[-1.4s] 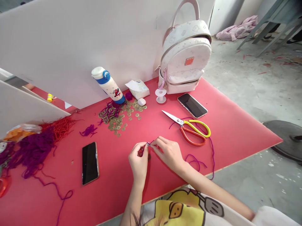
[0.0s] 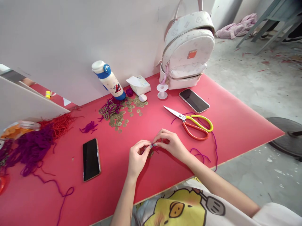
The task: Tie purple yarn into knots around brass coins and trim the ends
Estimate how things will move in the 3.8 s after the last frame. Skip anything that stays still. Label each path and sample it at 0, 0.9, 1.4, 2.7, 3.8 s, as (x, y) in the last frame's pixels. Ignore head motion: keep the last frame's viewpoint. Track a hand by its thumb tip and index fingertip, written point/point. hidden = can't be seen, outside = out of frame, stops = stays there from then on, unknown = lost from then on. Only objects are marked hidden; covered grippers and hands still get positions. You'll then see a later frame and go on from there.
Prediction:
left hand: (152, 145)/(154, 148) (151, 146)/(153, 147) (154, 147)/(154, 147) (153, 149)/(155, 148) (155, 155)/(153, 161)
right hand: (154, 142)/(153, 144) (156, 140)/(155, 143) (155, 141)/(155, 145) (156, 145)/(158, 151) (155, 150)/(165, 154)

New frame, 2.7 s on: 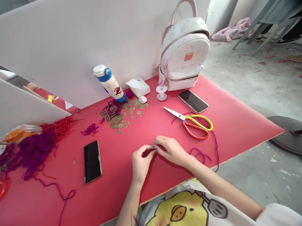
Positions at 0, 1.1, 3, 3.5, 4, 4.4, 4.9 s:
scissors with red and yellow handles: (188, 120) (188, 120) hidden hidden (187, 181) (188, 184) (188, 187)
brass coin tied with purple yarn: (154, 149) (155, 157) (146, 162) (148, 162) (150, 162) stops
left hand: (154, 150)/(156, 149) (156, 155)/(154, 161) (143, 162)/(145, 161) (145, 161)/(147, 161) (146, 162)/(150, 162) stops
right hand: (156, 146)/(159, 151) (156, 149)/(166, 153) unknown

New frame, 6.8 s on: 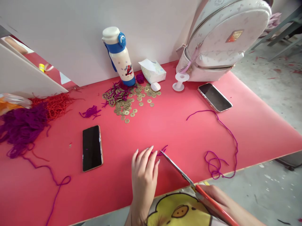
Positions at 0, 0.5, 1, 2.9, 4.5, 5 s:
scissors with red and yellow handles: (197, 189) (199, 192) (214, 179) hidden hidden (244, 154)
brass coin tied with purple yarn: (157, 156) (154, 156) (145, 162) hidden hidden hidden
long purple yarn strand: (236, 154) (236, 154) (236, 154) (236, 154) (236, 154) (215, 162)
left hand: (154, 160)/(158, 152) (149, 157)/(153, 156) (140, 156)/(141, 156) (160, 151)/(162, 153) (149, 200)/(137, 170) (207, 147)/(207, 120)
right hand: (204, 211)/(190, 194) (201, 199)/(195, 199) (217, 186)/(201, 181) unknown

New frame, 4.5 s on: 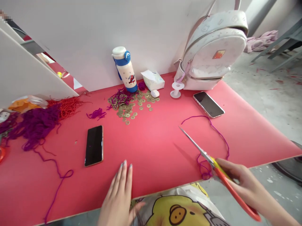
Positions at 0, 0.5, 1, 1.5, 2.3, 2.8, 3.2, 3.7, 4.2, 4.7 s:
scissors with red and yellow handles: hidden (227, 153) (214, 138) (195, 124) stops
long purple yarn strand: (228, 149) (207, 164) (186, 156) (181, 163) (154, 133) (164, 145) (168, 147) (126, 133) (125, 142) (128, 146)
left hand: (142, 194)/(133, 164) (199, 148)/(199, 124) (146, 157)/(139, 134) (144, 154)/(149, 145) (112, 137)/(116, 133) (164, 149)/(166, 144) (160, 135)/(166, 141) (53, 127)/(54, 136) (79, 142)/(78, 143) (82, 150)/(82, 147)

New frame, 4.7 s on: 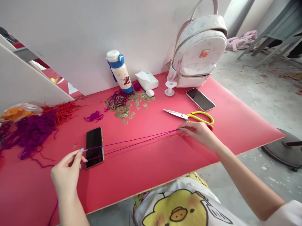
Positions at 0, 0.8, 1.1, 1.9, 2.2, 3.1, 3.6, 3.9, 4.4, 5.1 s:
long purple yarn strand: (127, 144) (106, 150) (117, 145) (122, 135) (123, 133) (122, 134) stops
left hand: (82, 153)/(82, 151) (137, 141)/(140, 130) (168, 134)/(168, 130) (159, 127)/(163, 130) (159, 128)/(163, 130) (159, 129)/(161, 133) (158, 127)/(160, 132) (157, 126)/(160, 132) (159, 127)/(161, 131) (159, 129)/(162, 133)
right hand: (181, 129)/(179, 131) (176, 128)/(175, 131) (177, 127)/(175, 130) (175, 122)/(174, 126) (172, 124)/(167, 122) (165, 129)/(163, 129) (167, 128)/(165, 130) (168, 125)/(166, 127) (165, 127)/(163, 128) (165, 126)/(165, 130)

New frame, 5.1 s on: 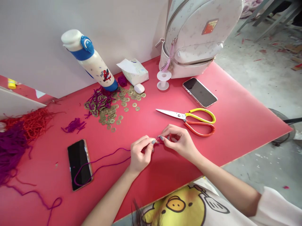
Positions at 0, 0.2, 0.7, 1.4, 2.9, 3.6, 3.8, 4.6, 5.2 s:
scissors with red and yellow handles: (188, 118) (188, 118) (188, 118) (188, 118) (207, 169) (203, 175) (203, 174) (202, 173) (203, 170)
long purple yarn strand: (105, 161) (105, 161) (103, 163) (104, 167) stops
left hand: (153, 141)/(157, 146) (154, 141)/(157, 146) (152, 140)/(155, 145) (154, 141)/(159, 140) (154, 138)/(157, 139) stops
right hand: (160, 137)/(160, 141) (160, 136)/(161, 141) (158, 141)/(157, 142) (164, 134)/(163, 137) (223, 187)/(204, 175) (210, 196)/(206, 192) (210, 194)/(203, 190) (208, 183)/(193, 177) (204, 174)/(208, 182)

